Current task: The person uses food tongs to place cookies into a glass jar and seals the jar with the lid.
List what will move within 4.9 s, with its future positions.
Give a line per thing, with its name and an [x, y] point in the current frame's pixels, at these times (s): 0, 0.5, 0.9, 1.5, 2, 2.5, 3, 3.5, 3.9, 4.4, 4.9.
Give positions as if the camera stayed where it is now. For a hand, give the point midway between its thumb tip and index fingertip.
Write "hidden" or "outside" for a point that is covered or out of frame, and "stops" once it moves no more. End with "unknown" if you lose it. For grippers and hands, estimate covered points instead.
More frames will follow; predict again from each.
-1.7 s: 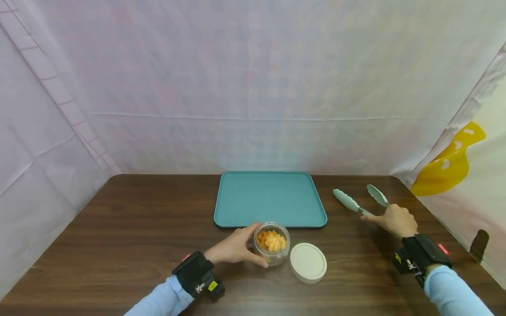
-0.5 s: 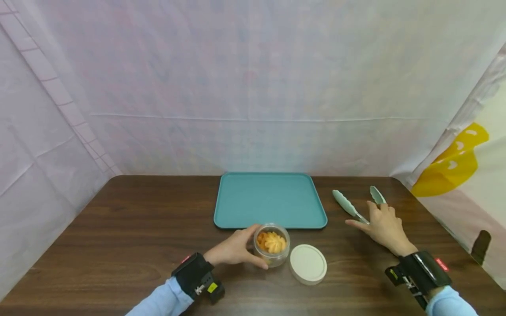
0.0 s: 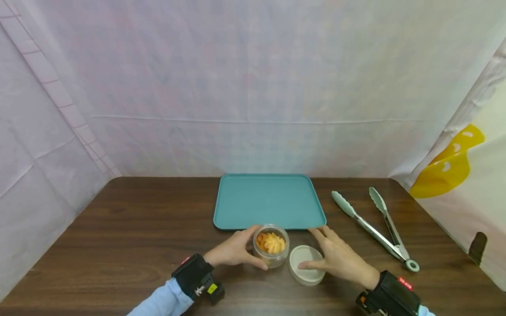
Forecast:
round white jar lid: [307, 265] [307, 263] [307, 241] [276, 237] [271, 238] stops
right hand: [302, 244] [292, 262] [294, 238] [266, 235] [260, 238] [260, 240] [260, 238] stops

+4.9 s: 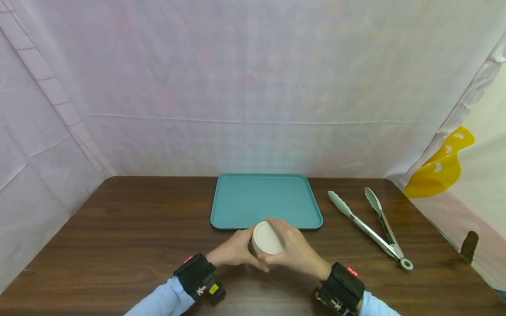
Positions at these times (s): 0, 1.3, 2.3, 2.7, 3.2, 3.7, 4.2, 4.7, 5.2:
clear glass jar: [269, 247] [269, 246] [269, 247] [270, 247] [270, 246] [269, 246] [269, 246] [270, 246] [250, 234]
round white jar lid: [270, 238] [270, 238] [270, 238] [271, 238] [271, 237] [270, 237] [270, 237] [270, 238] [249, 225]
left hand: [268, 244] [268, 244] [268, 245] [267, 244] [267, 242] [268, 242] [268, 243] [268, 243] [247, 230]
right hand: [259, 235] [262, 237] [262, 235] [265, 235] [262, 237] [263, 236] [262, 236] [267, 240] [247, 229]

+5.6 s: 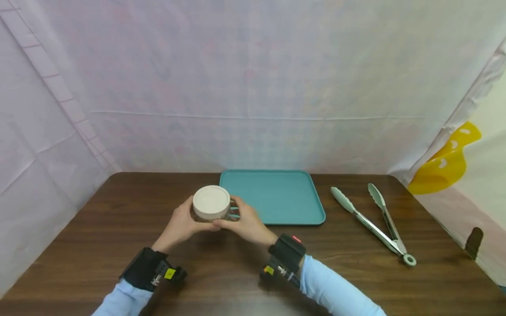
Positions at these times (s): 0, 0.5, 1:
clear glass jar: [212, 210] [192, 205] [190, 209]
round white jar lid: [211, 201] [190, 196] [188, 199]
left hand: [211, 207] [187, 205] [185, 206]
right hand: [219, 207] [200, 202] [198, 204]

